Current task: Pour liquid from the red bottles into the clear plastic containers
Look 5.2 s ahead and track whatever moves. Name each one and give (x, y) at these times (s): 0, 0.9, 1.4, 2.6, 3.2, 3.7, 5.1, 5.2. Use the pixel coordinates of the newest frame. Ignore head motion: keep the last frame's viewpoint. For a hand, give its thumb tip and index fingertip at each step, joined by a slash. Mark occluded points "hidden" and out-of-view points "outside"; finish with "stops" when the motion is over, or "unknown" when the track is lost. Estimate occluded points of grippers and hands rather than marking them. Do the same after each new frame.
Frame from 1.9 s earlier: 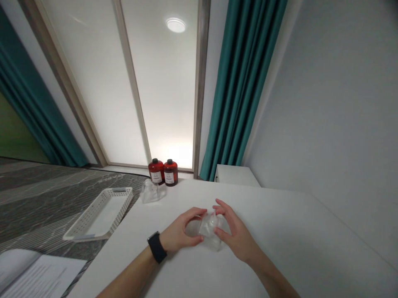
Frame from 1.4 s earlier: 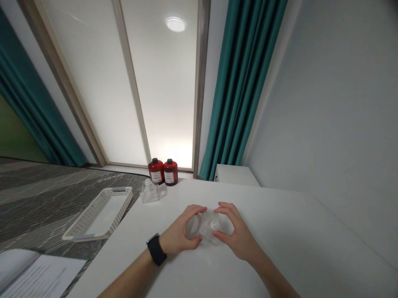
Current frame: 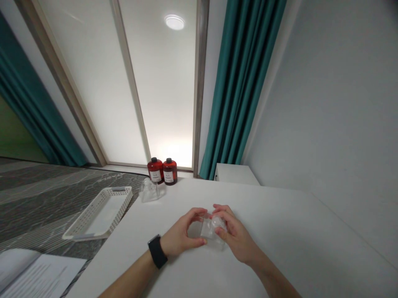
clear plastic pump container: (213, 231) (213, 228) (204, 218) (176, 192) (163, 190) stops
left hand: (206, 244)/(207, 213) (209, 240)/(207, 212) (198, 223)/(200, 205) (137, 189)/(135, 183) (146, 198)/(144, 187) (145, 196)/(142, 187) stops
right hand: (215, 227)/(210, 222) (215, 224)/(211, 219) (212, 228)/(215, 203) (183, 196)/(185, 184) (171, 194)/(170, 183) (167, 196)/(167, 184) (167, 196)/(168, 182) (168, 196)/(170, 180)

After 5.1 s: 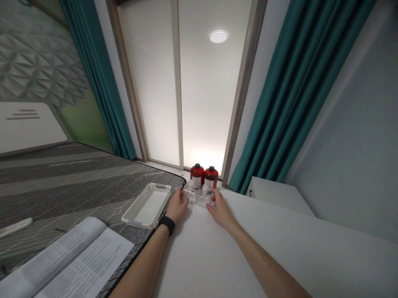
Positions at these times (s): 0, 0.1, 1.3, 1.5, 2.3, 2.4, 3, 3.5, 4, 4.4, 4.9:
left hand: (187, 199)/(185, 188) (187, 199)/(184, 186) (258, 235)/(264, 235) (255, 230)/(258, 234) (251, 244)/(257, 250) (251, 243)/(256, 247) (251, 243)/(254, 248) (250, 245)/(253, 250) (250, 245)/(254, 250) (251, 246)/(254, 252) (252, 249)/(256, 256)
right hand: (208, 204)/(210, 189) (209, 205)/(213, 188) (281, 246)/(281, 222) (286, 247)/(285, 226) (284, 260)/(271, 252) (284, 260)/(271, 251) (283, 259)/(271, 250) (282, 260)/(270, 251) (280, 259)/(269, 251) (281, 260)/(269, 251) (281, 261)/(270, 254)

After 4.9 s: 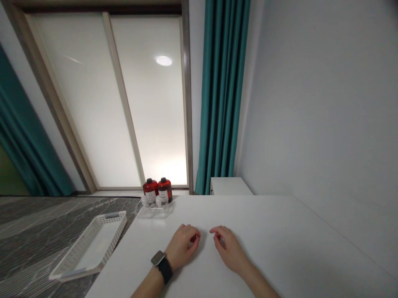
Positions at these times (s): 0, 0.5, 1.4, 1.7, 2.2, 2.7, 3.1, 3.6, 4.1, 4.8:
clear plastic pump container: (161, 209) (161, 209) (161, 209) (161, 209) (161, 209) (175, 217) (193, 232) (203, 230) (204, 235) (207, 240)
left hand: (196, 238)/(200, 242) (198, 243)/(202, 245) (140, 212)/(139, 206) (141, 215)/(139, 206) (141, 217)/(141, 207) (140, 213)/(138, 204) (183, 243)/(186, 217) (201, 242)/(200, 216) (205, 251)/(202, 222) (207, 253)/(204, 225)
right hand: (216, 237)/(209, 235) (216, 238)/(209, 236) (176, 223)/(169, 219) (168, 214)/(166, 207) (162, 212)/(163, 203) (180, 220)/(181, 209) (200, 237)/(199, 223) (210, 237)/(207, 221) (208, 235)/(207, 221) (205, 239)/(210, 236)

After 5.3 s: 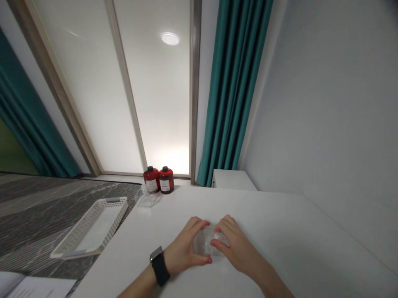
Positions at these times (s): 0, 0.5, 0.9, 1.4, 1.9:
clear plastic pump container: (211, 242) (208, 236) (204, 235) (202, 240) (200, 237)
left hand: (212, 263)/(212, 225) (207, 249)/(206, 221) (201, 232)/(204, 212) (203, 236)/(207, 225) (204, 240)/(203, 215)
right hand: (213, 240)/(215, 238) (213, 248)/(214, 214) (215, 249)/(210, 217) (214, 252)/(208, 219) (209, 254)/(207, 222)

